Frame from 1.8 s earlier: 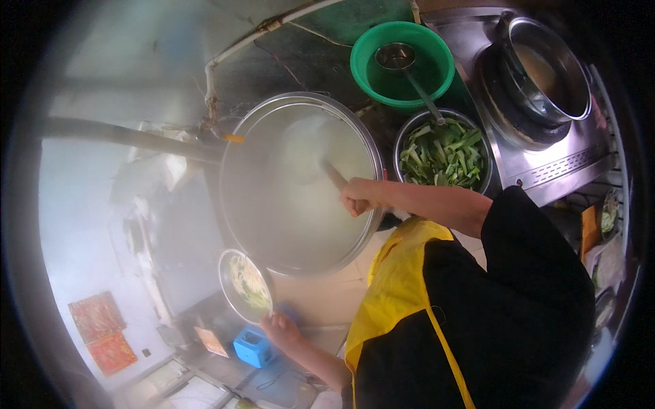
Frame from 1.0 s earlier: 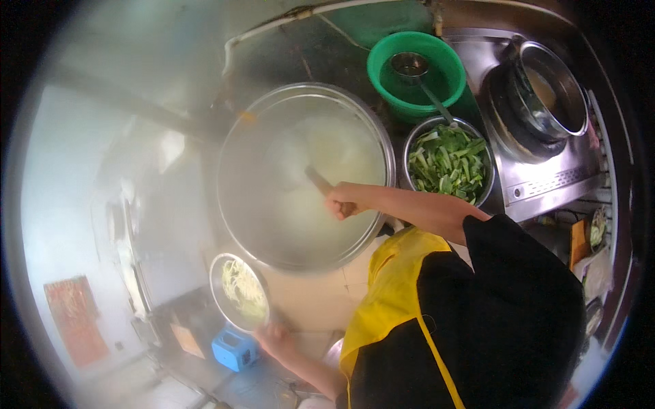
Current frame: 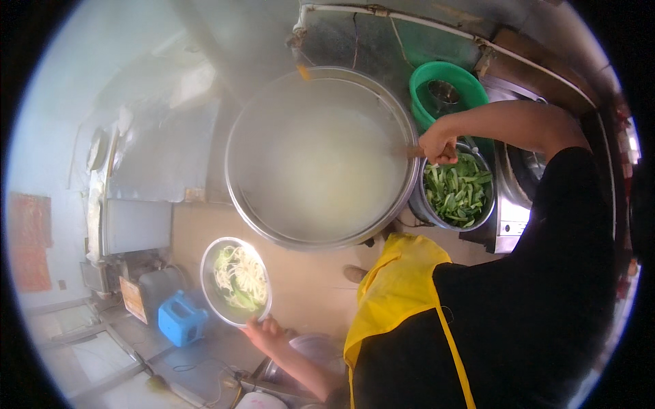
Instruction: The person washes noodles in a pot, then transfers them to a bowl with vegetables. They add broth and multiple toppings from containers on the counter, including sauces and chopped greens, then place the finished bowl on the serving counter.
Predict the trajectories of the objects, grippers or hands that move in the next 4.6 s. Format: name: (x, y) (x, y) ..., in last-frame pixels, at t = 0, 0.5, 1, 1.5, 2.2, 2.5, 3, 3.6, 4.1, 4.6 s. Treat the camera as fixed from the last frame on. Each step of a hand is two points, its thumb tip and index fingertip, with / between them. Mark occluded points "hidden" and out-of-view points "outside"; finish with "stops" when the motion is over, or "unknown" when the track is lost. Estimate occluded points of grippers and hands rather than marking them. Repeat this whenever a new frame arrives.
steel noodle bowl: (236, 281) (236, 267) (260, 194) (307, 161) (254, 220) (317, 200) (334, 196) (347, 180) (309, 222) hidden
wooden-handled mesh strainer: (397, 151) (333, 202) (365, 160) (367, 194) (380, 198) (398, 189) (417, 209) (417, 209) (466, 129) (445, 93)
noodles with leafy greens: (241, 277) (239, 263) (264, 195) (347, 160) (349, 175) (329, 163) (334, 202) (342, 197) (312, 221) hidden
left hand: (251, 317)/(245, 314) (246, 307)/(247, 305) (258, 236)/(258, 240) (307, 180)/(284, 155) (263, 250)/(235, 239) (321, 218)/(300, 212) (338, 223)/(316, 212) (344, 214)/(324, 200) (313, 265)/(310, 263) (377, 306)/(381, 306)
right hand: (437, 163)/(439, 158) (372, 203)/(360, 205) (415, 208)/(412, 212) (439, 243)/(428, 244) (436, 286)/(429, 277) (450, 298)/(447, 285) (466, 304)/(470, 285) (464, 319)/(463, 304) (470, 232)/(479, 222) (482, 218)/(469, 219)

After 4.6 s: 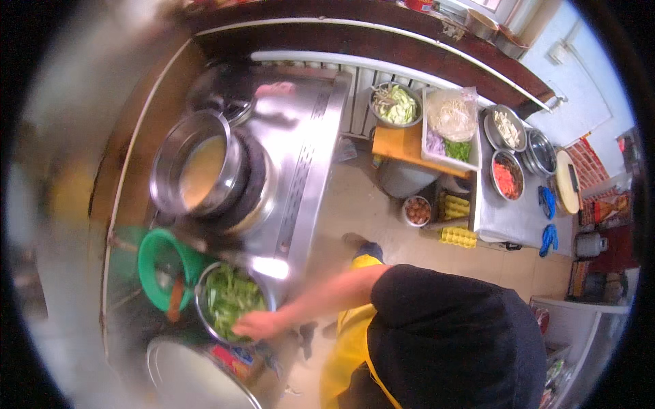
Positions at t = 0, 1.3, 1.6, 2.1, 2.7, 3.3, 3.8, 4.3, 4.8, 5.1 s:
pair of black chopsticks: hidden hidden hidden hidden hidden outside outside outside outside (306, 408)
left hand: outside outside outside outside outside (362, 405)/(378, 408) outside (370, 404)/(382, 403) outside/(423, 408) outside
right hand: (237, 333)/(243, 333) (331, 194)/(327, 196) (330, 194)/(327, 196) (342, 250)/(346, 251) (304, 274)/(306, 271) outside outside outside outside (294, 404)/(296, 402)

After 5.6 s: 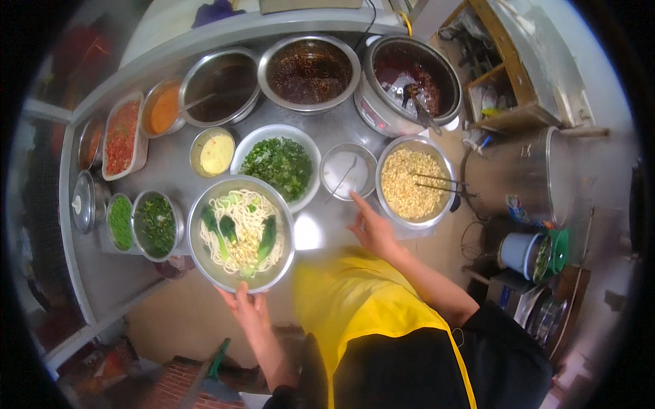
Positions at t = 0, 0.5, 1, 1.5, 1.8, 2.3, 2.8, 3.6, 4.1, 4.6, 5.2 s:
steel noodle bowl: (241, 233) (251, 224) (251, 236) (274, 253) (269, 250) (266, 250) (266, 252) (265, 251) (271, 248) (282, 246) (258, 243)
noodles with leafy greens: (239, 231) (251, 222) (251, 233) (274, 250) (269, 247) (265, 246) (265, 248) (265, 248) (271, 246) (282, 244) (257, 241)
small long-handled metal spoon: (344, 177) (341, 178) (389, 251) (392, 240) (372, 229) (361, 227) (360, 227) (363, 229) (348, 275) (346, 306) (364, 234)
left hand: (244, 285)/(216, 272) (229, 266)/(215, 243) (224, 286)/(214, 258) (253, 297)/(231, 271) (242, 295)/(226, 263) (236, 293)/(219, 263) (236, 295)/(219, 264) (234, 294)/(217, 263) (240, 290)/(222, 259) (248, 289)/(230, 256) (228, 287)/(209, 256)
right hand: (357, 228)/(358, 202) (349, 195)/(347, 183) (408, 255)/(393, 252) (398, 249)/(394, 242) (386, 246)/(382, 240) (377, 246)/(374, 240) (379, 241)/(372, 237) (387, 241)/(378, 236) (396, 294)/(383, 286) (374, 309)/(365, 305) (387, 250)/(380, 244)

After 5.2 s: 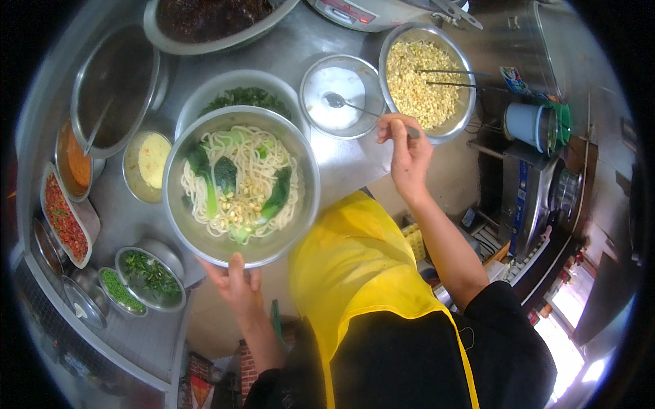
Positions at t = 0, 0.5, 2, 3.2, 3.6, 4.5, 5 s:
steel noodle bowl: (242, 186) (230, 224) (197, 239) (170, 193) (162, 203) (129, 250) (129, 249)
noodles with leafy greens: (239, 183) (228, 221) (193, 237) (167, 192) (160, 201) (126, 250) (127, 249)
small long-handled metal spoon: (365, 111) (247, 135) (172, 154) hidden hidden (167, 184) (167, 184)
small metal sauce ladle: hidden hidden hidden outside outside (63, 172) (66, 177)
left hand: (237, 255)/(198, 235) (241, 284)/(213, 271) (220, 288)/(197, 282) (191, 271)/(166, 261) (174, 270)/(152, 257) (154, 294)/(140, 287) (152, 289)/(141, 286)
right hand: (397, 122)/(385, 119) (290, 142)/(274, 141) (180, 141)/(180, 147) (460, 21)/(454, 6) (487, 24)/(486, 9) (73, 152)/(71, 146) (87, 174)/(74, 180)

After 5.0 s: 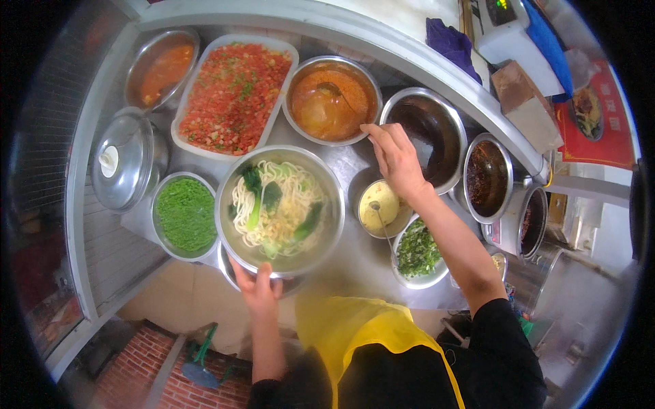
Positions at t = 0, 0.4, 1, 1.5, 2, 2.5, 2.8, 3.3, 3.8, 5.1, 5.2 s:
steel noodle bowl: (279, 211) (287, 197) (316, 165) (292, 178) (258, 194) (320, 166) (332, 165) (330, 153) (368, 171) (211, 246) (212, 242)
noodles with leafy greens: (277, 209) (285, 195) (314, 166) (290, 177) (256, 193) (319, 165) (332, 164) (330, 152) (366, 172) (209, 245) (209, 240)
small metal sauce ladle: (353, 110) (360, 114) (377, 155) (393, 119) (352, 111) (390, 167) (447, 178) (446, 179) (439, 191) (252, 133) (257, 134)
left hand: (267, 266)/(231, 243) (273, 250)/(239, 223) (296, 220)/(264, 190) (275, 235)/(245, 210) (249, 250)/(215, 232) (297, 219)/(268, 191) (311, 215)/(281, 184) (308, 206)/(275, 174) (340, 226)/(316, 192) (217, 300)/(191, 287) (217, 295)/(190, 282)
right hand: (374, 146)/(366, 129) (393, 126)/(383, 122) (446, 198)/(433, 189) (433, 155)/(422, 143) (384, 124)/(375, 118) (458, 210)/(445, 200) (473, 213)/(466, 203) (478, 203)/(467, 196) (493, 233)/(482, 222) (279, 120)/(270, 126) (284, 116)/(273, 123)

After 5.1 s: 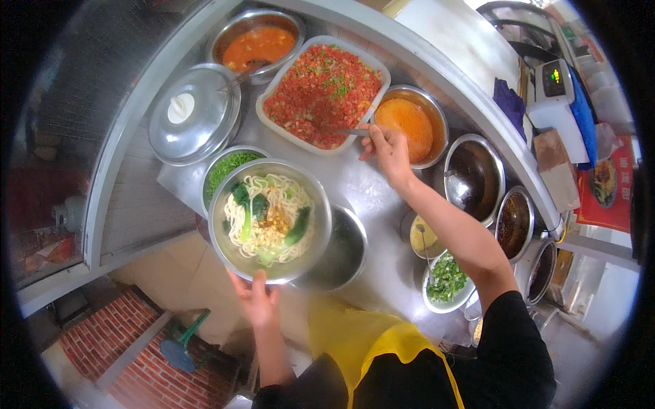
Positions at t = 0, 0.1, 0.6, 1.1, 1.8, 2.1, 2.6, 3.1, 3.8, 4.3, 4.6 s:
steel noodle bowl: (270, 221) (273, 217) (297, 177) (307, 215) (261, 302) (267, 299) (262, 298) (268, 294) (317, 301) (391, 282) (432, 271)
noodles with leafy greens: (268, 219) (271, 214) (295, 176) (306, 214) (259, 300) (265, 297) (261, 296) (266, 292) (315, 299) (392, 279) (433, 267)
small metal sauce ladle: (343, 130) (346, 132) (362, 137) (356, 218) (336, 263) (335, 261) (338, 266) (330, 294) (345, 344) (494, 278) (527, 251)
left hand: (262, 273)/(232, 256) (264, 269)/(234, 250) (286, 229)/(255, 208) (290, 270)/(264, 244) (258, 340)/(241, 323) (258, 336)/(242, 318) (255, 334)/(237, 314) (257, 333)/(235, 309) (291, 340)/(273, 308) (361, 327)/(336, 293) (405, 317)/(390, 286)
right hand: (372, 127)/(359, 129) (376, 125)/(362, 127) (417, 159)/(403, 149) (408, 263)/(401, 257) (361, 278)/(354, 267) (365, 274)/(357, 265) (373, 276)/(363, 268) (395, 323)/(379, 307) (377, 361)/(370, 359) (518, 315)/(513, 298) (522, 276)/(526, 264)

